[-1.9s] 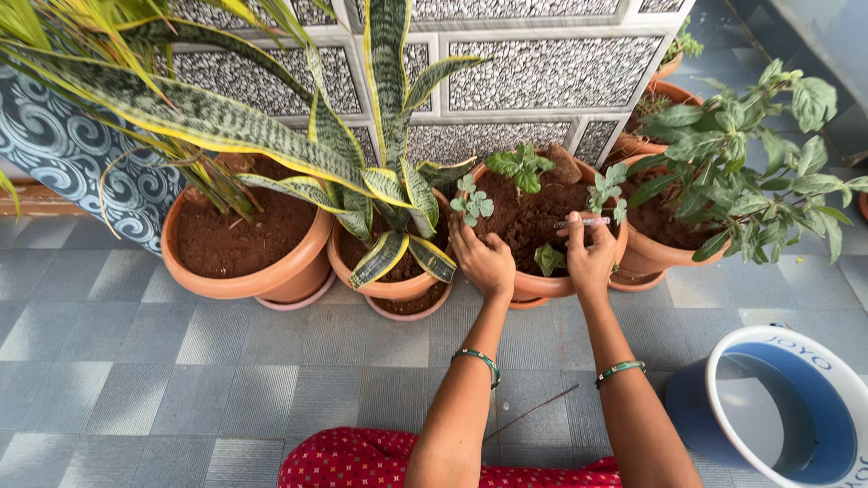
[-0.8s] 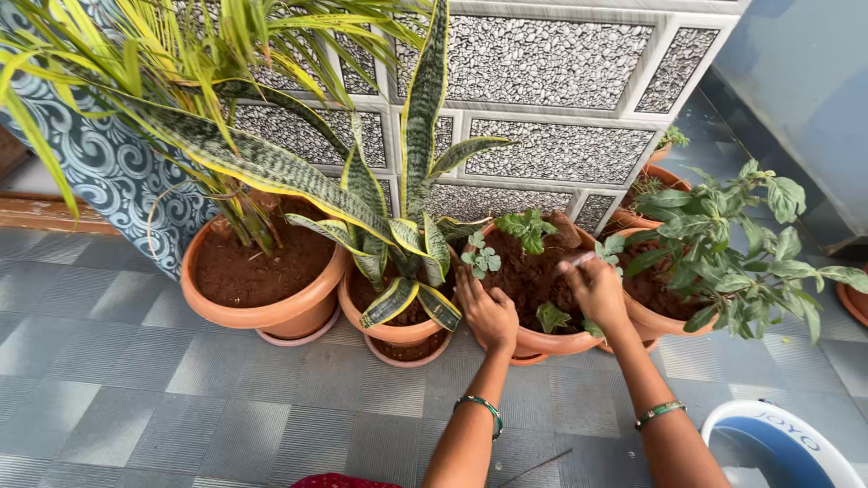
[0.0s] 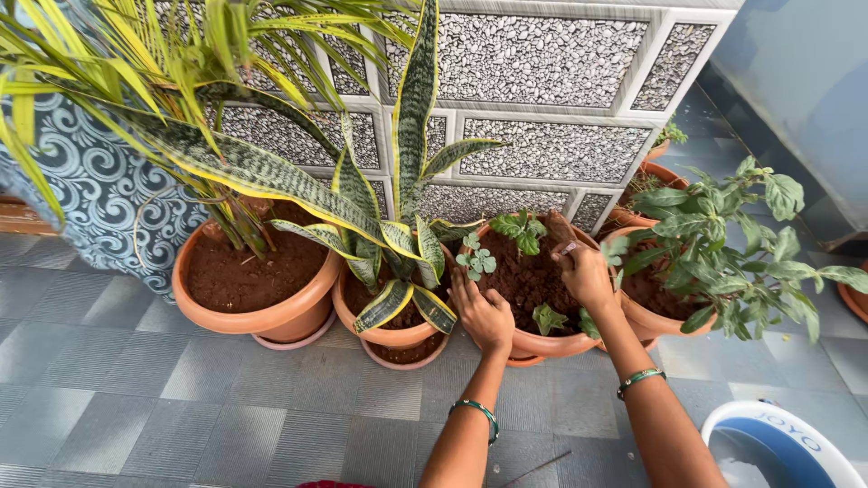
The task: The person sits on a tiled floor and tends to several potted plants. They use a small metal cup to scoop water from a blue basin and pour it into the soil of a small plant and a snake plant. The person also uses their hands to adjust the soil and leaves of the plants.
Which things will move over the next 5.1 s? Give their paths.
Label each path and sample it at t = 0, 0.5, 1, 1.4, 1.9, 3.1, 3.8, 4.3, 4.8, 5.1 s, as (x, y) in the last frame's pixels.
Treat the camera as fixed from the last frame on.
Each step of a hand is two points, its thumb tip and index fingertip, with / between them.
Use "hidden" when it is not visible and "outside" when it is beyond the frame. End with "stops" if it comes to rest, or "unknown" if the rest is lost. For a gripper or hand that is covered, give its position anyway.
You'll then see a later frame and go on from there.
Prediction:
small pink-handled digging tool: (567, 249) (581, 234) (566, 246) (541, 221) (573, 241) (604, 283) (599, 282) (597, 280) (564, 281) (539, 278)
loose green leaf: (589, 324) (589, 324) (589, 324) (589, 324) (589, 324) (589, 324) (606, 326) (616, 346) (627, 369) (634, 383)
right hand: (557, 254)/(556, 251) (575, 237)/(577, 232) (557, 253)/(560, 249) (533, 239)/(526, 218) (562, 247)/(564, 245) (591, 283)/(600, 277) (621, 334)/(631, 322) (587, 294)/(597, 288) (549, 281)/(548, 281) (528, 283)/(533, 284)

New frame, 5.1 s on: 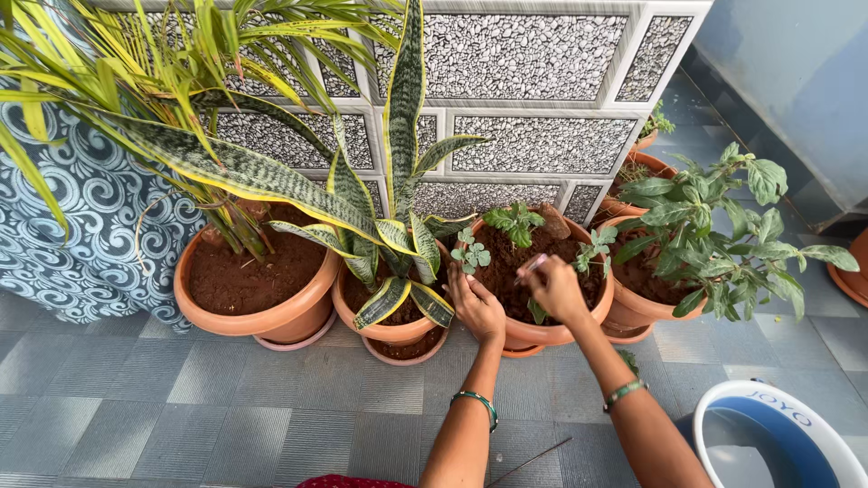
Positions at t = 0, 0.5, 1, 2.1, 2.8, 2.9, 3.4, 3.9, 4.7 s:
small pink-handled digging tool: (532, 267) (552, 257) (539, 260) (498, 237) (553, 243) (572, 241) (596, 262) (596, 272) (608, 252)
right hand: (521, 272)/(526, 273) (540, 263)/(543, 263) (533, 270)/(540, 260) (491, 245)/(496, 235) (546, 253)/(551, 247) (561, 246)/(569, 241) (583, 271)/(594, 268) (582, 282)/(592, 276) (597, 257)/(604, 252)

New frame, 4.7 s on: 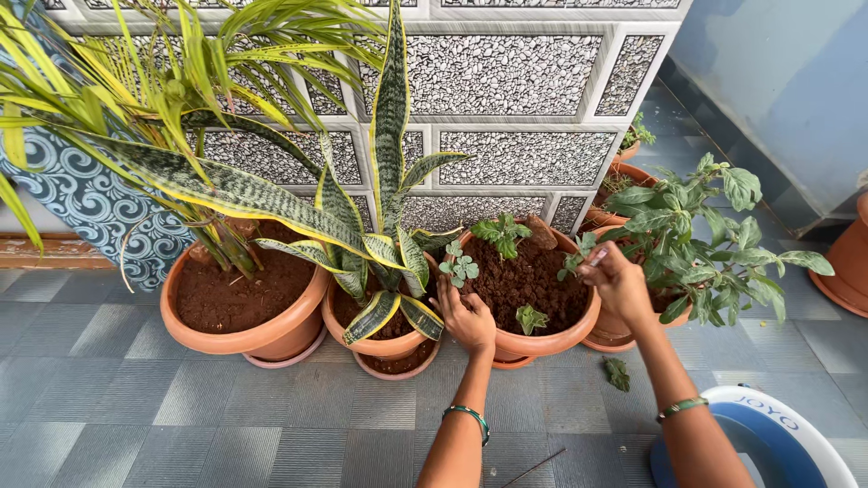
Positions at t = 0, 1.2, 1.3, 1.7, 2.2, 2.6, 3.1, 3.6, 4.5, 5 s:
small pink-handled digging tool: (594, 259) (548, 227) (543, 228) (562, 249) (545, 248) (485, 244) (489, 239) (495, 250) (514, 262) (512, 269)
right hand: (582, 264)/(589, 259) (538, 232)/(545, 227) (538, 234)/(542, 226) (557, 258)/(564, 249) (535, 254)/(543, 249) (473, 251)/(476, 244) (479, 244)/(486, 239) (486, 258)/(489, 253) (504, 271)/(510, 266) (501, 282)/(509, 276)

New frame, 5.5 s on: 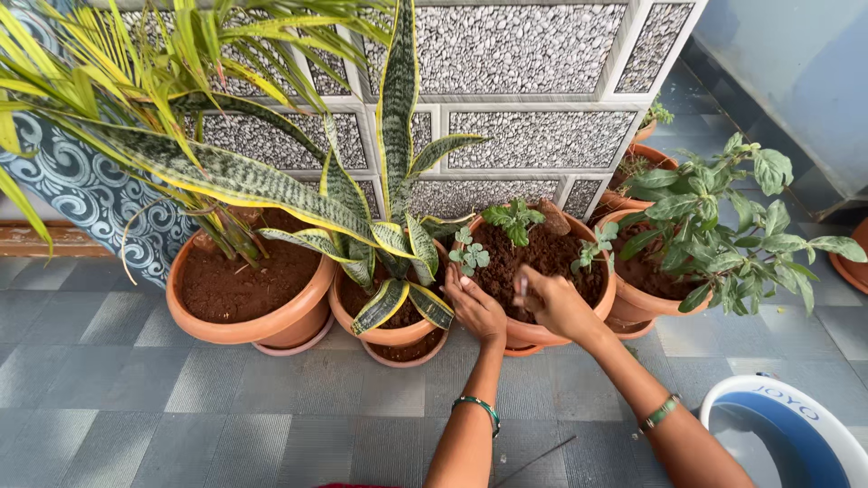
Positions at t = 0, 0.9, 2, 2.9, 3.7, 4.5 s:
small pink-handled digging tool: (522, 287) (599, 269) (600, 265) stops
right hand: (518, 300)/(525, 290) (582, 278)/(592, 273) (586, 270)/(596, 263) (585, 264)/(591, 262) stops

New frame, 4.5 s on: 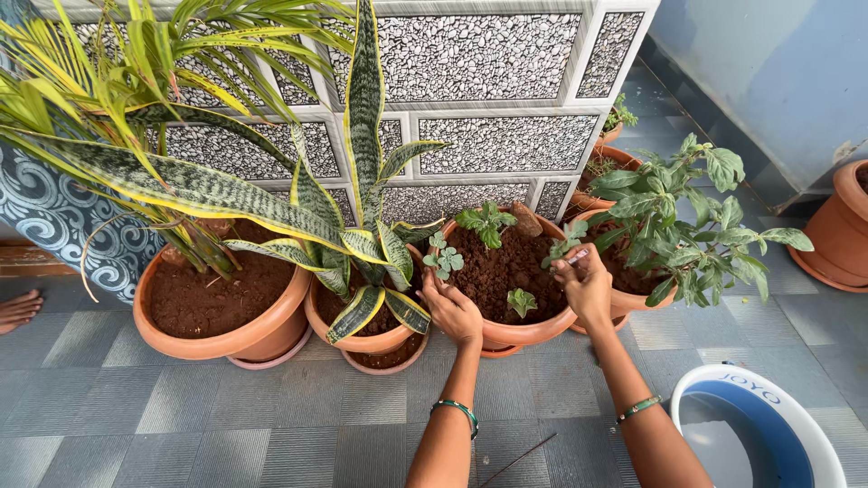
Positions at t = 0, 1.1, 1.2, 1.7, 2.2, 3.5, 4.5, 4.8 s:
small pink-handled digging tool: (575, 258) (578, 251) (566, 259) (583, 259) (590, 261) (562, 263) (552, 277) (568, 264)
right hand: (560, 261)/(567, 257) (565, 255)/(572, 249) (558, 263)/(562, 257) (567, 260)/(575, 255) (576, 267)/(583, 263) (561, 270)/(564, 261) (544, 290)/(553, 279) (561, 276)/(570, 266)

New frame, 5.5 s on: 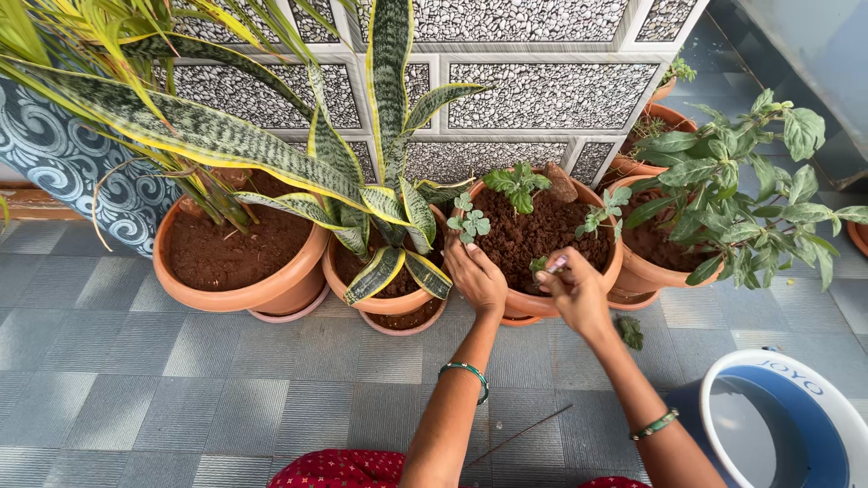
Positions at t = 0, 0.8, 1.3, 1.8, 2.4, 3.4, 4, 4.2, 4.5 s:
small pink-handled digging tool: (555, 267) (563, 202) (564, 193) (492, 179) (570, 196) (540, 210) (546, 230) (561, 212) (588, 208)
right hand: (539, 274)/(546, 268) (549, 210)/(558, 204) (553, 198)/(561, 200) (486, 184)/(490, 179) (561, 203)/(569, 196) (526, 217)/(536, 213) (535, 242)/(543, 234) (547, 223)/(556, 217) (574, 215)/(583, 205)

